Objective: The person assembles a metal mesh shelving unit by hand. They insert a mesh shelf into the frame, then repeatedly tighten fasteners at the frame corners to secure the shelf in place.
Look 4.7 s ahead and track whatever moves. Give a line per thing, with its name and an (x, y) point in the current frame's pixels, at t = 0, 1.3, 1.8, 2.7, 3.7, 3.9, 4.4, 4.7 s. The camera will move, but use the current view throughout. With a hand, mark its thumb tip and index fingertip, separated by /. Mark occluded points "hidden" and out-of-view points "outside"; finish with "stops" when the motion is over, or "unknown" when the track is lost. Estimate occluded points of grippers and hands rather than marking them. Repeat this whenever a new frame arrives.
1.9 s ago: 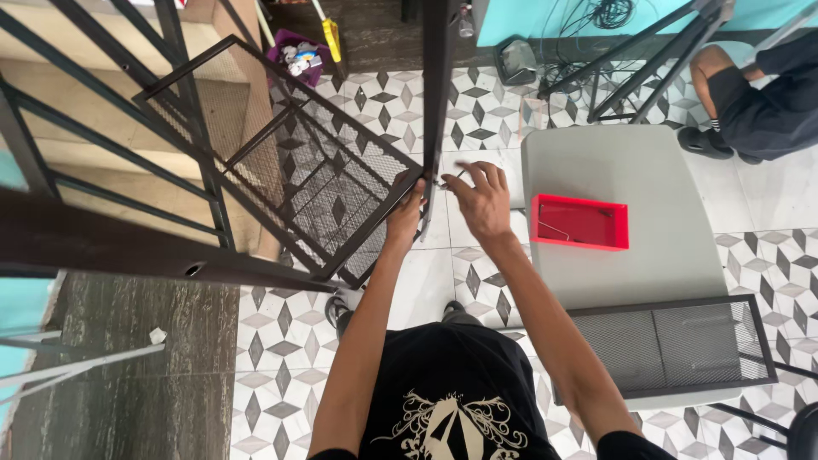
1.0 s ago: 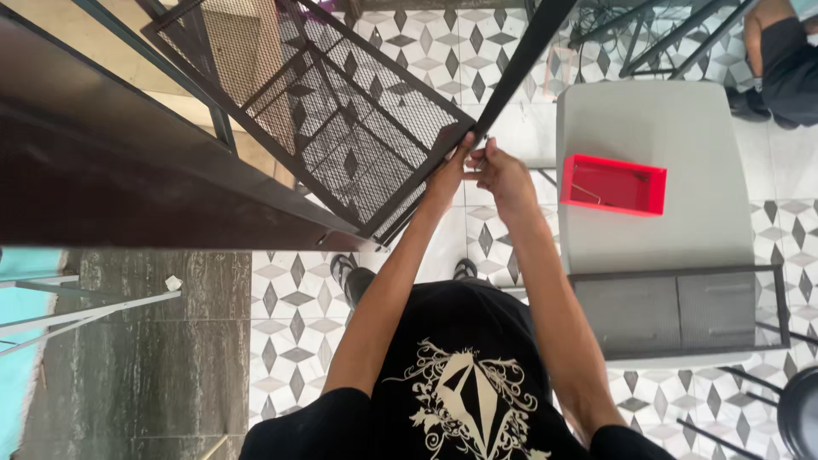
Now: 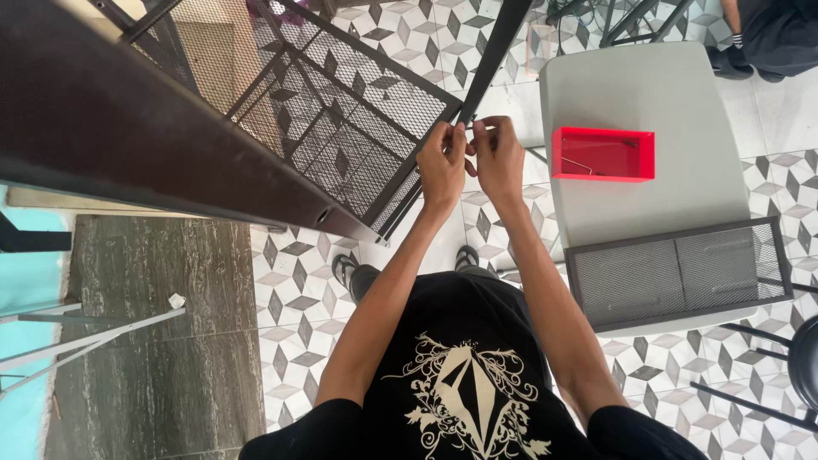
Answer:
black metal mesh shelving unit: (320, 102) (314, 104) (335, 118) (309, 126) (304, 114) (301, 114) stops
silver hex key: (470, 125) (476, 132) (472, 130) (487, 126) (486, 131) (478, 132) (450, 139) (472, 126)
left hand: (463, 126)/(467, 141) (459, 130)/(459, 131) (454, 127)/(454, 120) (462, 131)/(464, 127) (454, 127)/(459, 125) (453, 126)/(460, 125) stops
right hand: (479, 127)/(481, 130) (479, 129)/(489, 136) (476, 132)/(484, 131) (491, 113)/(486, 122) (481, 136)/(486, 129) (476, 137)/(481, 136) (465, 125)/(470, 127) (471, 129)/(480, 125)

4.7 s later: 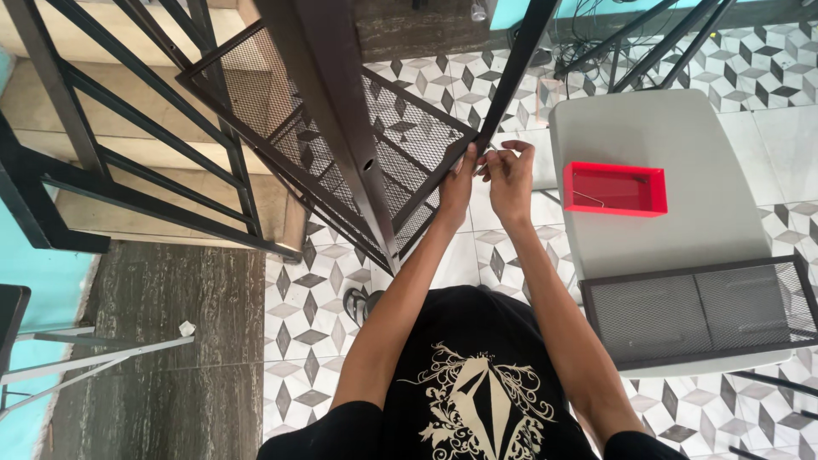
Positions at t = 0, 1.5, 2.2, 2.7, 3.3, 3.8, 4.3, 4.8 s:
black metal mesh shelving unit: (332, 143) (381, 133) (381, 136) (387, 134) (388, 132) (387, 134) (378, 134) (378, 134)
silver hex key: (492, 151) (504, 162) (510, 158) (537, 161) (535, 161) (528, 162) (514, 163) (526, 162)
left hand: (472, 147)/(484, 150) (480, 156)/(489, 156) (485, 162)/(484, 163) (492, 159)/(484, 160) (495, 157)/(487, 160) (493, 157)/(484, 160) (509, 171)/(518, 171) (505, 162)/(505, 163)
right hand: (491, 153)/(499, 149) (516, 155)/(510, 161) (523, 161)/(520, 161) (548, 167)/(551, 165) (544, 167)/(548, 169) (541, 169)/(534, 179) (534, 165)/(527, 171) (533, 177)/(540, 172)

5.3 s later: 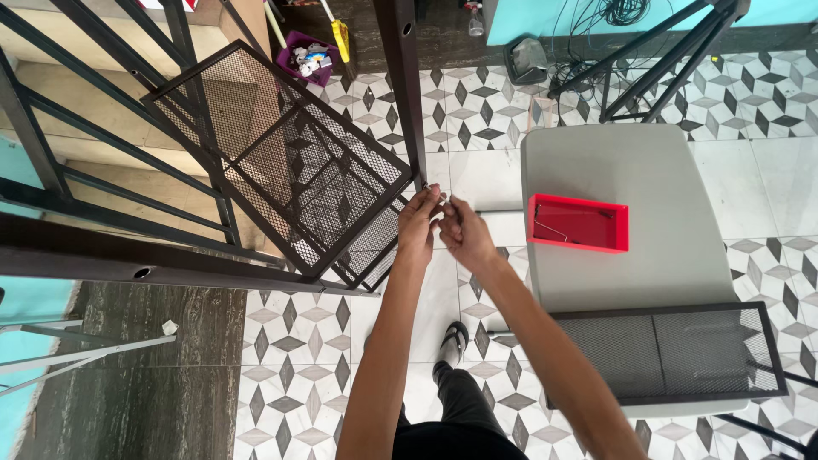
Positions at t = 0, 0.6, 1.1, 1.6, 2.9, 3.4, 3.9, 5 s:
silver hex key: (441, 198) (435, 200) (431, 202) (433, 202) (430, 208) (431, 209) (432, 202) (471, 244)
left hand: (435, 191)/(439, 193) (430, 189)/(432, 193) (426, 192)/(429, 196) (427, 192)/(427, 199) (423, 191)/(424, 199) (424, 188)/(425, 199) (424, 194)/(429, 191) (468, 228)/(469, 231)
right hand: (455, 196)/(447, 216) (442, 199)/(443, 223) (437, 208)/(446, 212) (439, 206)/(442, 219) (443, 199)/(438, 218) (435, 214)/(445, 217) (439, 201)/(440, 213) (488, 239)/(474, 246)

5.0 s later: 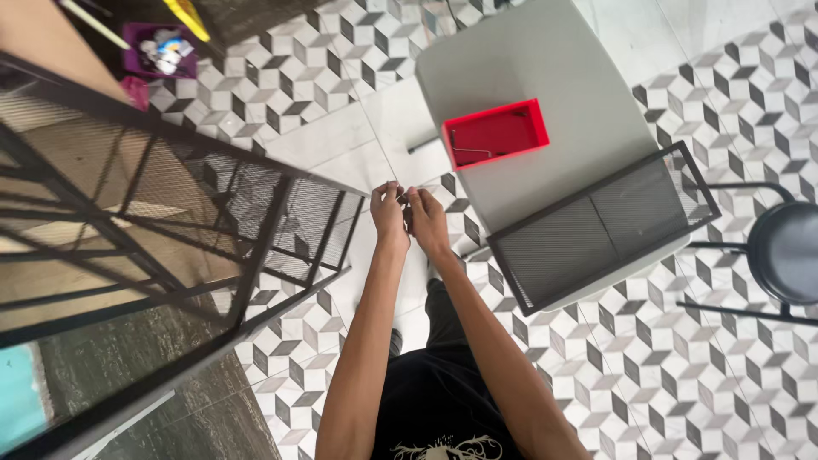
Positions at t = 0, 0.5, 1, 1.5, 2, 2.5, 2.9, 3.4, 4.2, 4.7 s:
black metal mesh shelving unit: (166, 236) (166, 236) (166, 236) (166, 236) (166, 236) (92, 234) (87, 175) (101, 82) (73, 36) (17, 65)
silver hex key: (401, 198) (445, 203) (443, 201) (435, 191) hidden hidden hidden hidden hidden hidden
small black bolt: hidden (464, 178) (466, 163) (450, 181) (325, 243) hidden hidden hidden hidden hidden
left hand: (393, 183)/(395, 185) (450, 196)/(454, 199) (446, 196)/(449, 198) (428, 187)/(437, 184) (304, 255)/(316, 267) (183, 223)/(193, 227) (121, 138)/(133, 155) (143, 126)/(152, 129) (80, 152)/(89, 152) (120, 166)/(125, 176)
right hand: (413, 189)/(404, 200) (464, 178)/(468, 180) (462, 162)/(467, 166) (461, 181)/(454, 185) (332, 244)/(323, 242) (300, 226)/(290, 236) (303, 226)/(325, 232) (376, 71)/(399, 89) (146, 149)/(163, 152) (171, 149)/(173, 151)

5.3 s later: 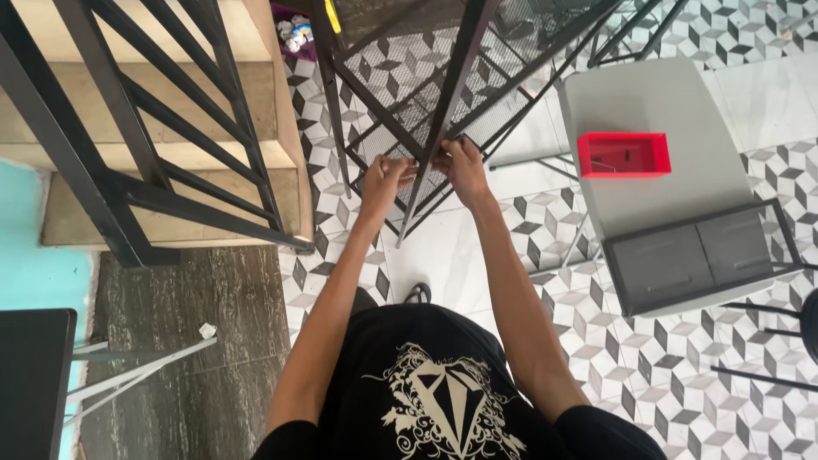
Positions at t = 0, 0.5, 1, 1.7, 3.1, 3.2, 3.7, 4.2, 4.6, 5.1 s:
black metal mesh shelving unit: (467, 83) (456, 77) (434, 82) (456, 74) (452, 82) (454, 79) (443, 99) (447, 94) (453, 85) (473, 79)
small black bolt: hidden hidden hidden hidden (471, 164) (477, 168) (459, 183) (460, 178) (467, 174) (472, 172)
left hand: (402, 157)/(399, 164) (326, 91)/(340, 110) (354, 50)/(347, 56) (380, 88)/(373, 87) (471, 118)/(466, 131) (469, 118)/(466, 134) (464, 131)/(459, 143) (470, 134)/(448, 135) (471, 128)/(465, 138) (475, 133)/(453, 124)
right hand: (451, 143)/(443, 142) (450, 137)/(444, 141) (464, 152)/(460, 152) (528, 136)/(515, 146) (456, 162)/(470, 165) (462, 165)/(475, 168) (453, 178)/(449, 179) (465, 174)/(447, 180) (472, 175)/(458, 181) (474, 165)/(459, 176)

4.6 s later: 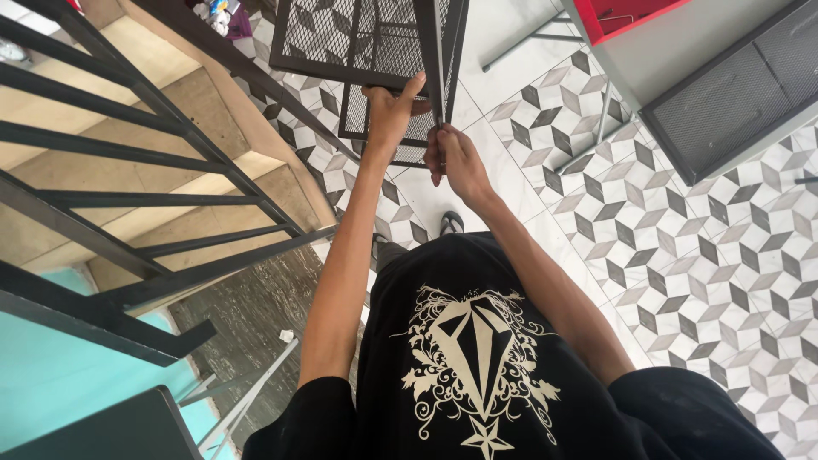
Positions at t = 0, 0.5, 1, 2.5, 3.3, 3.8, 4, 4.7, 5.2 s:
black metal mesh shelving unit: (371, 45) (384, 35) (393, 12) (415, 1) (403, 3) (401, 0) (403, 2) outside outside
small black bolt: (438, 132) (441, 128) (440, 119) (438, 106) (434, 106) (437, 106) (441, 107) (438, 106) (437, 93)
left hand: (421, 75)/(421, 86) (429, 78)/(402, 74) (422, 73)/(412, 83) (423, 72)/(420, 86) (419, 61)/(430, 92) (409, 71)/(412, 90) (407, 76)/(405, 95) (437, 92)/(431, 86) (439, 85)/(417, 68)
right hand: (444, 130)/(431, 144) (440, 121)/(430, 137) (434, 117)/(432, 120) (444, 98)/(422, 115) (434, 106)/(427, 112) (434, 105)/(434, 117) (437, 105)/(438, 120) (445, 111)/(433, 117) (444, 96)/(441, 108)

